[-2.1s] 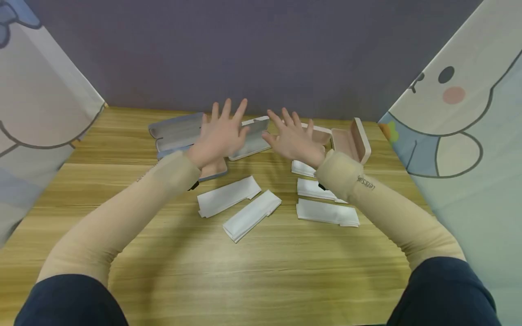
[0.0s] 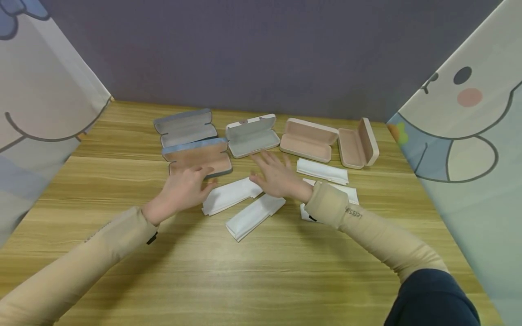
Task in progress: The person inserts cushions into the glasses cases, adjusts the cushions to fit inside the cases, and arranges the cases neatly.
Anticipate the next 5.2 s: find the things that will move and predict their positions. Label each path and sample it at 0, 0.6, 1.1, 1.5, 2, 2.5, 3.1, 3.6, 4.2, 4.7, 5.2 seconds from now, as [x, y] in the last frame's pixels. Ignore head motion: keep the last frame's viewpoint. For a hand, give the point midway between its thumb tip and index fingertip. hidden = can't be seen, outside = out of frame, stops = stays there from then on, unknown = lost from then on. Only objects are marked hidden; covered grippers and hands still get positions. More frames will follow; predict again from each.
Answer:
folded white cloth cushion: [232, 196] [232, 196] [232, 196] [231, 195] [231, 195] [232, 195] [231, 189] [223, 179] [211, 169] [201, 164] [197, 166]
left hand: [209, 178] [202, 191] [201, 198] [201, 199] [205, 198] [205, 199] [202, 192] [190, 182] [177, 171] [166, 163] [162, 164]
right hand: [248, 165] [245, 177] [247, 180] [248, 183] [249, 185] [252, 182] [251, 173] [245, 166] [233, 156] [223, 151] [219, 153]

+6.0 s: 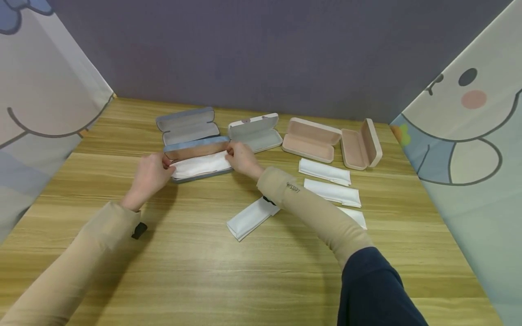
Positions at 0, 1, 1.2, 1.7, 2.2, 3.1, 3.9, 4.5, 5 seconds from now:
blue glasses case with tan lining: [199, 156] [199, 157] [198, 157] [200, 157] [200, 162] [199, 166] [200, 166] [200, 167] [187, 172]
left hand: [163, 169] [163, 152] [163, 152] [166, 154] [168, 161] [170, 170] [167, 173] [168, 175] [152, 185]
right hand: [223, 153] [223, 141] [222, 138] [222, 138] [222, 143] [224, 147] [225, 160] [223, 163] [208, 171]

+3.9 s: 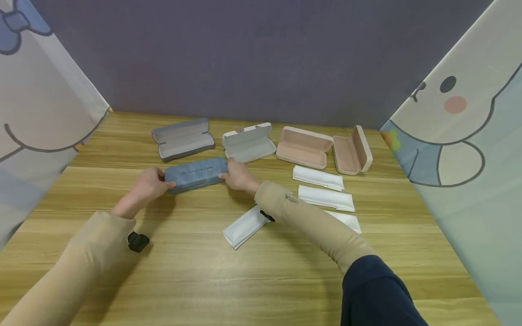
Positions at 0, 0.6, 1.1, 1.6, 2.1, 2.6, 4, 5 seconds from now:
blue glasses case with tan lining: [196, 174] [195, 175] [182, 180] [164, 185] [163, 186] [158, 188] stops
left hand: [163, 182] [164, 184] [148, 194] [127, 198] [126, 196] [147, 171] [226, 202] [226, 234]
right hand: [220, 168] [218, 171] [204, 179] [189, 186] [190, 188] [209, 164] [267, 184] [275, 206]

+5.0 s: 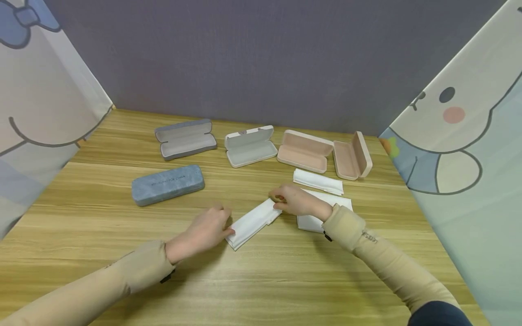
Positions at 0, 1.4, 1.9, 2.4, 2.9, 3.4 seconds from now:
folded white cloth cushion: [254, 223] [253, 224] [248, 217] [227, 181] [197, 149] [184, 142]
left hand: [227, 235] [226, 236] [219, 226] [194, 183] [165, 147] [154, 138]
right hand: [276, 208] [273, 210] [270, 203] [251, 166] [221, 133] [206, 125]

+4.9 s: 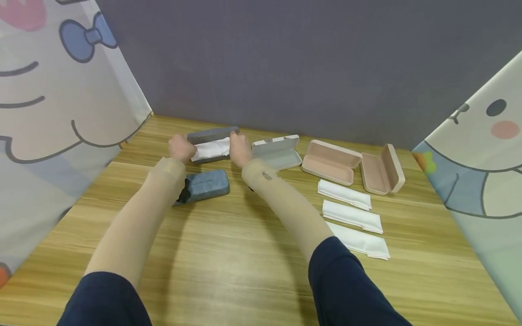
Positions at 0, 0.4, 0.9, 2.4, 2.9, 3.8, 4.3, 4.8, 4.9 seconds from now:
left hand: [183, 149] [181, 148] [184, 150] [185, 134] unknown
right hand: [230, 138] [231, 139] [232, 142] [236, 125] [235, 129] [238, 132] [237, 135] stops

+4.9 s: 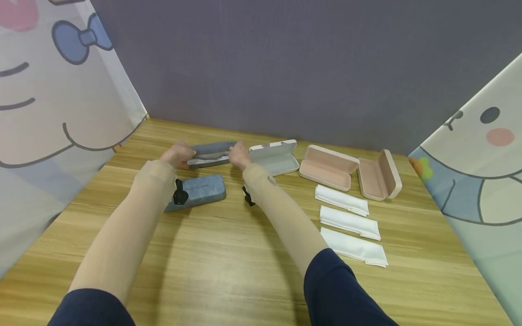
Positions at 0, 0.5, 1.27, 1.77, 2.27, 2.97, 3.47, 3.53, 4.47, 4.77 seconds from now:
dark gray glasses case: [210, 154] [211, 154] [197, 160] [187, 162] stops
left hand: [184, 150] [185, 152] [167, 165] [156, 169] unknown
right hand: [235, 142] [235, 147] [217, 164] [211, 165] [221, 153] [280, 129] [294, 127] [295, 128] [294, 139] [292, 141]

